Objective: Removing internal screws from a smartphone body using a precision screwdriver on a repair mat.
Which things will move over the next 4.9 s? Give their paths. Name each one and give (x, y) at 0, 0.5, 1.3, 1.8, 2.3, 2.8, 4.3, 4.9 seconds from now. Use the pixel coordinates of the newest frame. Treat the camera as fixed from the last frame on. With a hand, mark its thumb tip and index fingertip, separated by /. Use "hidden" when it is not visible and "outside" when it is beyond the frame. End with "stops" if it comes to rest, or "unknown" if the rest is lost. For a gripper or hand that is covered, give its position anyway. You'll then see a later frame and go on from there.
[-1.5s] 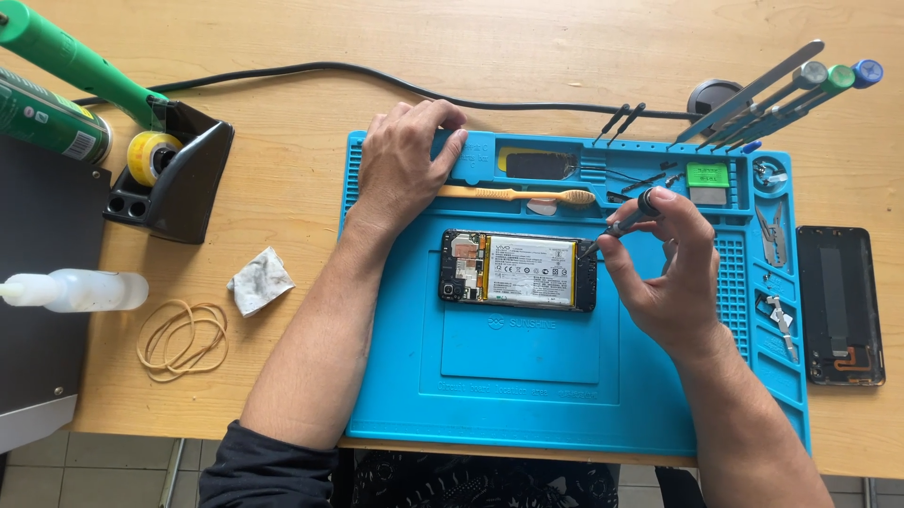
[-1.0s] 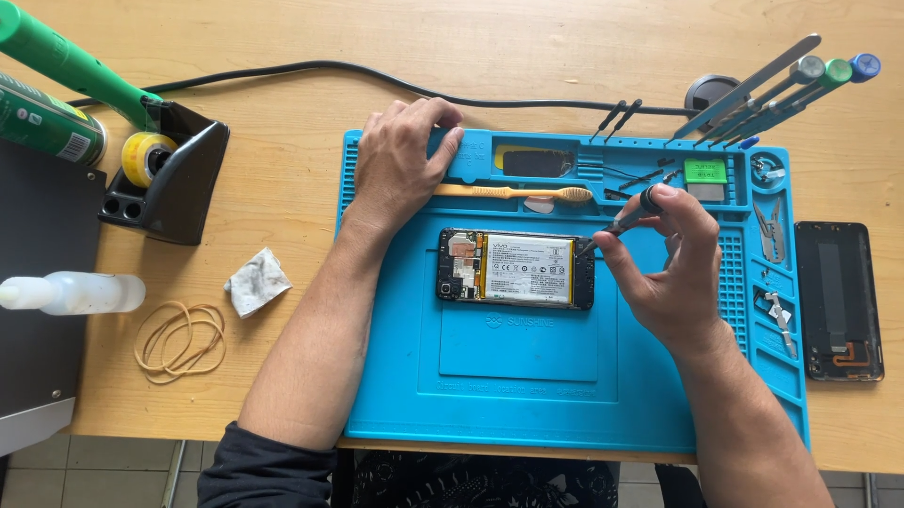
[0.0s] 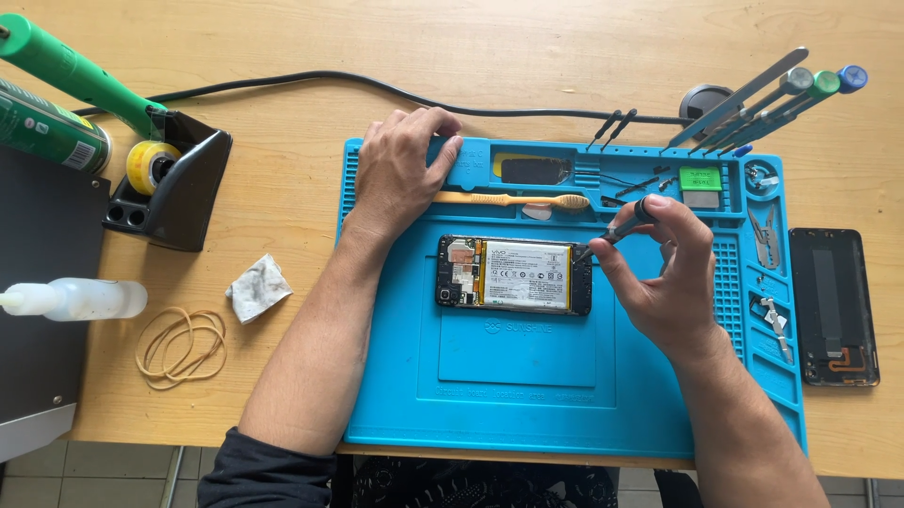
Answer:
right hand: (596, 245)/(656, 194) (598, 245)/(654, 192) (602, 247)/(643, 198) (597, 250)/(656, 197) (613, 236)/(663, 180) (600, 246)/(652, 194) (609, 242)/(652, 193) (596, 252)/(652, 201)

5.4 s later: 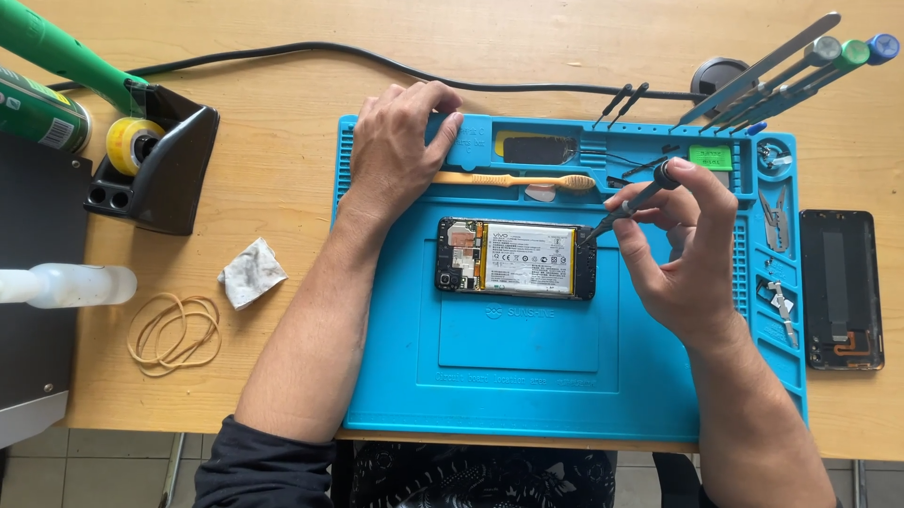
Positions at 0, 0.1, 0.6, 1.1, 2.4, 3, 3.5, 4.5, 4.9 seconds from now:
dark gray precision screwdriver: (629, 206) (629, 206) (633, 204) (631, 204) (627, 206) (631, 201) (639, 198) (881, 187) (902, 178)
right hand: (616, 224)/(668, 172) (619, 223)/(668, 170) (618, 223)/(669, 171) (616, 224)/(668, 172) (605, 234)/(661, 177) (610, 230)/(665, 167) (618, 221)/(681, 162) (834, 213)/(842, 209) outside/(901, 154)

